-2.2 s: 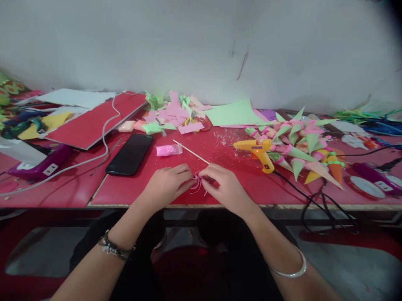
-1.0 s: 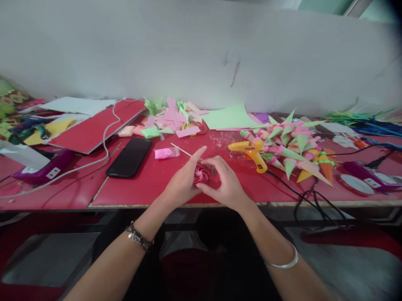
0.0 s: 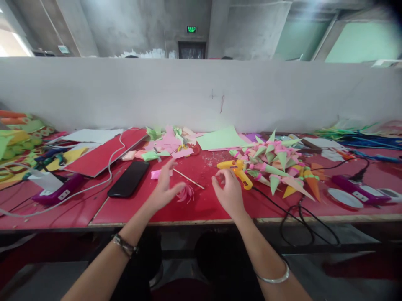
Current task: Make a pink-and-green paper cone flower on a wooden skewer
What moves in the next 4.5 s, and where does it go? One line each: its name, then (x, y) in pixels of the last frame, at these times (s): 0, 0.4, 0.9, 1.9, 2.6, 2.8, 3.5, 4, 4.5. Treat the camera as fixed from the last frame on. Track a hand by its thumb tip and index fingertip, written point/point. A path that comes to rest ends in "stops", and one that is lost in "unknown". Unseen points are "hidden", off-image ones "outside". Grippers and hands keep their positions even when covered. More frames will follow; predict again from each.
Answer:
light green paper cone: (163, 154) (163, 154) (165, 152) (188, 176) (175, 172) (171, 173) (175, 170) (181, 176) (180, 176)
yellow hot glue gun: (237, 169) (237, 169) (237, 169) (237, 169) (237, 169) (236, 166) (225, 167) (215, 169) (213, 171)
left hand: (182, 181)/(175, 160) (153, 155)/(161, 152) (167, 154)/(164, 149) (190, 180)/(186, 183) (181, 176)/(175, 175) (181, 177)/(172, 177) (178, 174)/(173, 178) (182, 176)/(179, 179) (179, 174)/(177, 177)
right hand: (214, 178)/(216, 178) (220, 176)/(223, 185) (217, 176)/(225, 189) (193, 191)/(189, 179) (240, 169)/(250, 163) (237, 177)/(245, 172) (211, 180)/(224, 181) (208, 184)/(217, 178) (214, 185)/(215, 178)

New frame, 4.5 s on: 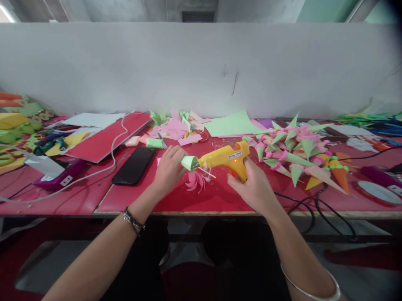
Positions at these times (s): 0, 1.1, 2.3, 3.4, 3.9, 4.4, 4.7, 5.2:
left hand: (189, 160)/(186, 164) (187, 164)/(184, 167) (189, 166)/(185, 169) (189, 168)/(188, 167) (189, 169)/(188, 169) (188, 170)/(188, 169) (188, 168)/(189, 167) (188, 165)/(187, 167)
right hand: (230, 174)/(231, 166) (229, 169)/(240, 157) (232, 171)/(240, 157) (236, 170)/(236, 161) (226, 171)/(237, 159) (233, 170)/(235, 158) (237, 169)/(237, 157) (234, 168)/(240, 157)

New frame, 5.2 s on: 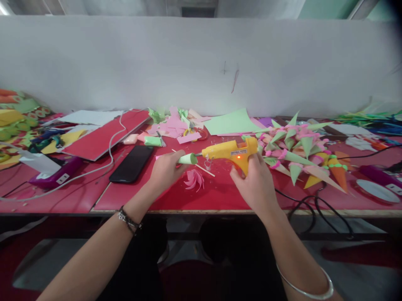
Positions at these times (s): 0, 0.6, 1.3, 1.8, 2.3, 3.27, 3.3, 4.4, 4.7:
pink paper petal swirl: (194, 179) (194, 179) (194, 179) (194, 179) (194, 179) (201, 176) (203, 176) (199, 173) (174, 153)
light green paper cone: (188, 159) (192, 162) (187, 160) (181, 151) (177, 151) (187, 164) (188, 168) (187, 169) (186, 170)
yellow hot glue gun: (234, 151) (232, 153) (232, 155) (248, 156) (243, 155) (251, 158) stops
left hand: (187, 163)/(185, 165) (190, 167)/(189, 164) (185, 163)/(182, 164) (180, 158)/(178, 157) (178, 159)/(174, 160) (183, 172)/(183, 167) (182, 173)/(183, 169) (206, 184)/(208, 178) (182, 155)/(183, 155)
right hand: (233, 166)/(239, 155) (232, 168)/(235, 160) (238, 168)/(238, 158) (249, 167)/(252, 154) (237, 158)/(239, 146) (209, 164)/(202, 165) (211, 164)/(204, 164) (212, 167)/(205, 163) (217, 161)/(210, 161)

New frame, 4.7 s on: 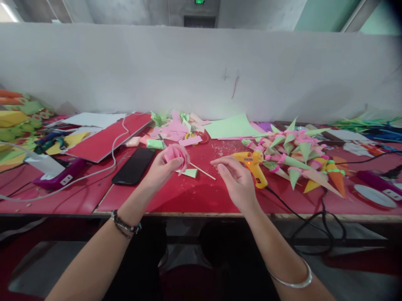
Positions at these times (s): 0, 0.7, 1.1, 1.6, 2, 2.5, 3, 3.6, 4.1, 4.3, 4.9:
pink paper petal swirl: (177, 156) (198, 175) (198, 177) (199, 176) (202, 183) (207, 175) (211, 175) (212, 177) (214, 176) (214, 176) (211, 176)
left hand: (185, 159)/(186, 159) (207, 181)/(203, 172) (203, 187)/(206, 173) (202, 183)/(207, 166) (205, 192)/(216, 173) (205, 181)/(207, 168) (206, 170)/(203, 177) (209, 169)/(211, 179) (210, 174)/(213, 176) (210, 174)/(213, 178) (207, 169)/(205, 177)
right hand: (219, 165)/(212, 164) (201, 182)/(204, 164) (204, 180)/(204, 165) (206, 188)/(194, 167) (201, 190)/(191, 183) (209, 177)/(206, 175) (206, 181)/(203, 170) (205, 180)/(204, 171) (208, 179)/(206, 173) (208, 179)/(206, 173) (205, 180)/(203, 170)

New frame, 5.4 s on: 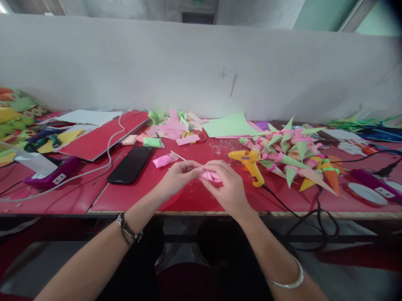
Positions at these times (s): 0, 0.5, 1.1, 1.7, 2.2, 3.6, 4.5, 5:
pink paper petal swirl: (210, 176) (214, 173) (216, 172) (218, 166) (213, 169) (212, 174) (213, 173) (210, 171)
light green paper cone: (180, 170) (180, 170) (191, 170) (199, 166) (199, 167) (199, 174) (201, 175) (198, 173)
left hand: (204, 170)/(206, 173) (193, 173)/(199, 164) (187, 173)/(190, 171) (196, 171)/(197, 166) (198, 173)/(200, 168) (199, 176)/(200, 174) stops
right hand: (204, 176)/(200, 171) (208, 174)/(204, 170) (209, 173)/(207, 168) (214, 166)/(213, 164) (210, 168)/(209, 167) (207, 175)/(207, 174) (213, 172)/(213, 161) (208, 172)/(204, 171)

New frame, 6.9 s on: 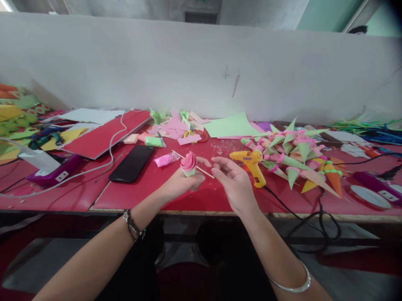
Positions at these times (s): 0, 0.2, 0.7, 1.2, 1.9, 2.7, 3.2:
pink paper petal swirl: (189, 161) (190, 153) (201, 161) (214, 160) (205, 168) (201, 162) (195, 167)
light green paper cone: (188, 171) (190, 166) (198, 175) (207, 173) (205, 176) (205, 177) (203, 179)
left hand: (205, 179)/(208, 168) (204, 179)/(206, 161) (208, 198)/(210, 191) (211, 191)/(213, 194) (207, 186)/(208, 191) (173, 161)/(170, 151) (174, 162)/(174, 156)
right hand: (212, 169)/(212, 161) (214, 167)/(211, 166) (198, 180)/(195, 175) (206, 175)/(203, 172) (200, 180)/(196, 177) (202, 184)/(201, 182) (207, 178)/(208, 172)

